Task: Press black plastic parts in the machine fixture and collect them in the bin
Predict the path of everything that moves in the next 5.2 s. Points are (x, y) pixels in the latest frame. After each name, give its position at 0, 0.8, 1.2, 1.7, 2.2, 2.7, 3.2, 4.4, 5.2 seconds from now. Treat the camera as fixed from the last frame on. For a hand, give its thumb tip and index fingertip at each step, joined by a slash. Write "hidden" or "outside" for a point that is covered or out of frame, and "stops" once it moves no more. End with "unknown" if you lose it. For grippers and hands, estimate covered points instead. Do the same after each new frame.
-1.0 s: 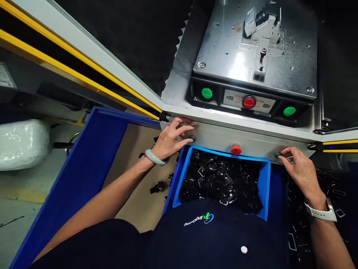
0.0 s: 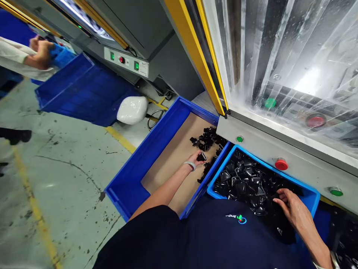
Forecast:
black plastic part: (201, 157) (277, 172) (283, 159) (330, 50) (346, 43) outside outside hidden hidden
left hand: (203, 146)/(205, 148) (279, 185)/(283, 163) (294, 166)/(292, 158) (348, 27)/(339, 35) unknown
right hand: (274, 197)/(277, 194) (298, 181)/(295, 179) (300, 165)/(296, 165) unknown

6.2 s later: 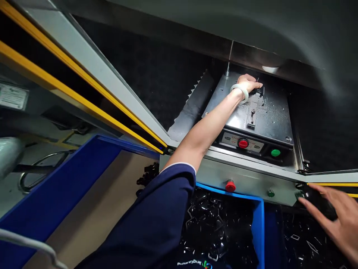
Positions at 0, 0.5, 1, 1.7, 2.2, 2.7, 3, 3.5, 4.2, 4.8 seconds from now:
black plastic part: hidden hidden (258, 89) (250, 95) (250, 95) (250, 95) (250, 95) (250, 95) (250, 95) (257, 92)
black plastic part: hidden hidden hidden hidden hidden hidden (133, 185) (197, 187) (225, 205) (237, 109)
small black plastic insert: hidden hidden hidden hidden hidden hidden hidden (218, 222) (229, 206) hidden
right hand: (307, 203)/(308, 185) (262, 207)/(259, 193) (266, 200)/(262, 191) (272, 192)/(270, 192) (243, 216)/(242, 210) (228, 221)/(230, 212) (230, 217)/(232, 212) (223, 222)/(220, 219) (240, 212)/(231, 209) (250, 86)/(269, 89)

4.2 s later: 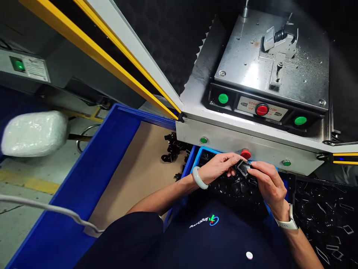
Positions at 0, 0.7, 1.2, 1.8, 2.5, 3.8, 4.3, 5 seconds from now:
black plastic part: (281, 34) (290, 34) hidden hidden hidden hidden hidden hidden
black plastic part: (242, 167) (261, 59) (285, 19) (281, 33) (281, 33) (281, 33) (309, 40) hidden
black plastic part: hidden hidden hidden hidden (169, 158) (250, 116) (273, 24) (279, 35)
left hand: (244, 156)/(248, 163) (263, 51)/(256, 53) (288, 30)/(291, 18) (205, 139)/(208, 131) (168, 148)/(168, 149) (253, 116)/(254, 114) (273, 15)/(272, 17) (217, 122)/(218, 119)
right hand: (256, 176)/(249, 171) (282, 21)/(309, 28) (328, 190)/(333, 170) (290, 162)/(291, 164) (247, 177)/(247, 175) (266, 108)/(264, 108) (296, 46)/(306, 36) (293, 167)/(292, 163)

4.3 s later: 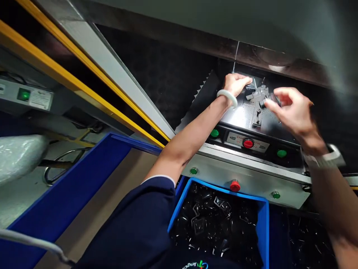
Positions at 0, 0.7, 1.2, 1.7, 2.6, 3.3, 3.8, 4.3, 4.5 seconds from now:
black plastic part: (250, 85) (256, 91) (256, 91) hidden hidden (264, 89) hidden hidden hidden
black plastic part: hidden hidden hidden (154, 179) (217, 193) (242, 103) (253, 95) (264, 88) (262, 93)
left hand: (250, 80)/(249, 81) (207, 156)/(208, 153) (189, 167)/(190, 159) (160, 178)/(154, 178) (211, 195)/(211, 189) (243, 98)/(240, 99) unknown
right hand: (265, 103)/(272, 96) (281, 200)/(281, 195) (274, 199)/(275, 195) (247, 215)/(249, 212) (227, 192)/(228, 190) (256, 85)/(269, 82) unknown

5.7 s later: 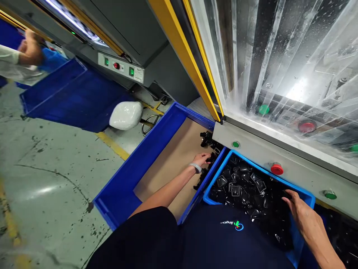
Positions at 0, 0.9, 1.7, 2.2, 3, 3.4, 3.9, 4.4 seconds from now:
black plastic part: (210, 159) (279, 164) (357, 32) outside hidden hidden hidden hidden
black plastic part: hidden hidden hidden hidden hidden (202, 145) (220, 143) (272, 159)
left hand: (213, 152)/(211, 155) (280, 165)/(284, 163) (357, 25)/(355, 28) (298, 94)/(303, 90) (204, 132)/(205, 129) (206, 147)/(206, 143) (215, 140)/(217, 144) (274, 152)/(279, 153)
right hand: (284, 201)/(282, 192) (284, 167)/(283, 167) outside (351, 226)/(353, 208) (283, 200)/(283, 195) (287, 201)/(283, 197) (279, 183)/(278, 183) (282, 164)/(282, 164)

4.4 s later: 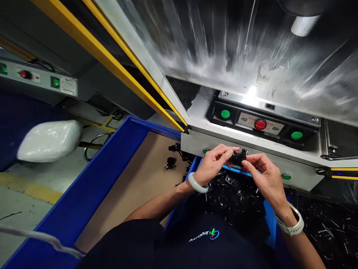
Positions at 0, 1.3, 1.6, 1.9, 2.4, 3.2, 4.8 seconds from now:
black plastic part: (238, 158) (275, 64) (275, 64) (275, 64) hidden hidden hidden
black plastic part: hidden hidden hidden hidden (170, 160) (215, 156) (275, 65)
left hand: (235, 151)/(241, 151) (267, 76)/(267, 70) (216, 146)/(217, 142) (207, 150)/(213, 143) (171, 157)/(168, 155) (208, 160)/(213, 151) (264, 80)/(265, 69)
right hand: (243, 161)/(245, 161) (312, 212)/(314, 192) (289, 177)/(287, 175) (291, 175)/(290, 175) (259, 192)/(257, 193) (242, 168)/(235, 165) (314, 208)/(313, 191)

